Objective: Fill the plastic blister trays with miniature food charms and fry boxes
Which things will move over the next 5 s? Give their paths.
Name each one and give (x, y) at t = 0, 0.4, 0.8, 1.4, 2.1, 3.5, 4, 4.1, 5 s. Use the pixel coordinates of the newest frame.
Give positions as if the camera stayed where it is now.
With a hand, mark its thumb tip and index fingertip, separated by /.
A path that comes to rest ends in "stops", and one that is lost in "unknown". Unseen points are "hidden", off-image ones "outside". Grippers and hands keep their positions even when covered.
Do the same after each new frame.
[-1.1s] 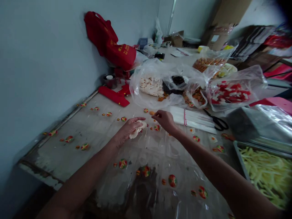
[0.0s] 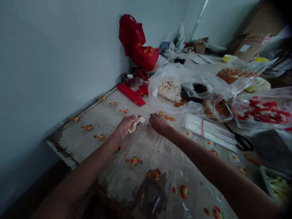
handful of fried egg charms: (136, 125) (135, 122) (132, 124) (128, 117) (122, 125) (103, 125) (108, 113) (109, 113) (99, 111)
left hand: (141, 119)/(141, 117) (139, 119)/(139, 116) (139, 119)/(138, 115) (134, 118)/(133, 111) (129, 117)/(128, 117) (106, 118)/(109, 116) (112, 111)/(110, 107) (112, 110)/(111, 107) (102, 108)/(103, 105)
right hand: (153, 122)/(152, 123) (155, 118)/(154, 118) (142, 118)/(142, 117) (133, 113)/(133, 111) (128, 117)/(129, 117) (126, 128)/(125, 129) (127, 104)/(127, 104) (126, 104)/(127, 104) (117, 98)/(116, 98)

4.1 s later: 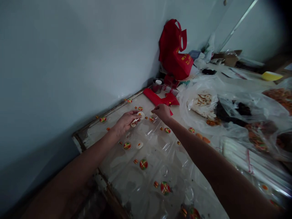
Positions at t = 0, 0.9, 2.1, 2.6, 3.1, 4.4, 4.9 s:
handful of fried egg charms: (138, 119) (128, 115) (116, 112) (95, 124) (79, 134) (96, 136) (97, 135)
left hand: (143, 117)/(141, 112) (132, 112)/(133, 109) (119, 107)/(118, 104) (96, 116)/(95, 114) (79, 130)/(77, 125) (94, 132)/(86, 131) (99, 130)/(91, 129)
right hand: (153, 111)/(155, 111) (145, 103)/(145, 103) (133, 96)/(131, 97) (137, 134)/(136, 132) (125, 124)/(125, 124) (120, 122)/(120, 122) (111, 125)/(114, 126)

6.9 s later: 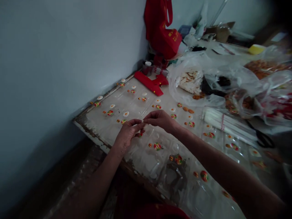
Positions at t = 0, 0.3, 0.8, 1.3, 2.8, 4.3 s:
handful of fried egg charms: (131, 127) (137, 131) (148, 134) (161, 138) (200, 161) (256, 189)
left hand: (147, 124)/(143, 124) (141, 127)/(142, 121) (153, 132)/(150, 123) (169, 135)/(161, 132) (208, 165)/(206, 149) (265, 192)/(263, 175)
right hand: (145, 121)/(144, 122) (157, 130)/(157, 131) (156, 129)/(156, 130) (178, 145)/(178, 144) (203, 163)/(207, 159) (277, 196)/(260, 187)

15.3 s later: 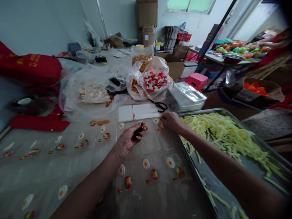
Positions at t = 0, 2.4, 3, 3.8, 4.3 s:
handful of dark brown charms: (137, 133) hidden (105, 147) (87, 148) (84, 156)
right hand: (163, 119)/(161, 119) (132, 142)/(131, 142) (128, 123)/(124, 124) (107, 130)/(106, 129) (91, 144)/(89, 145)

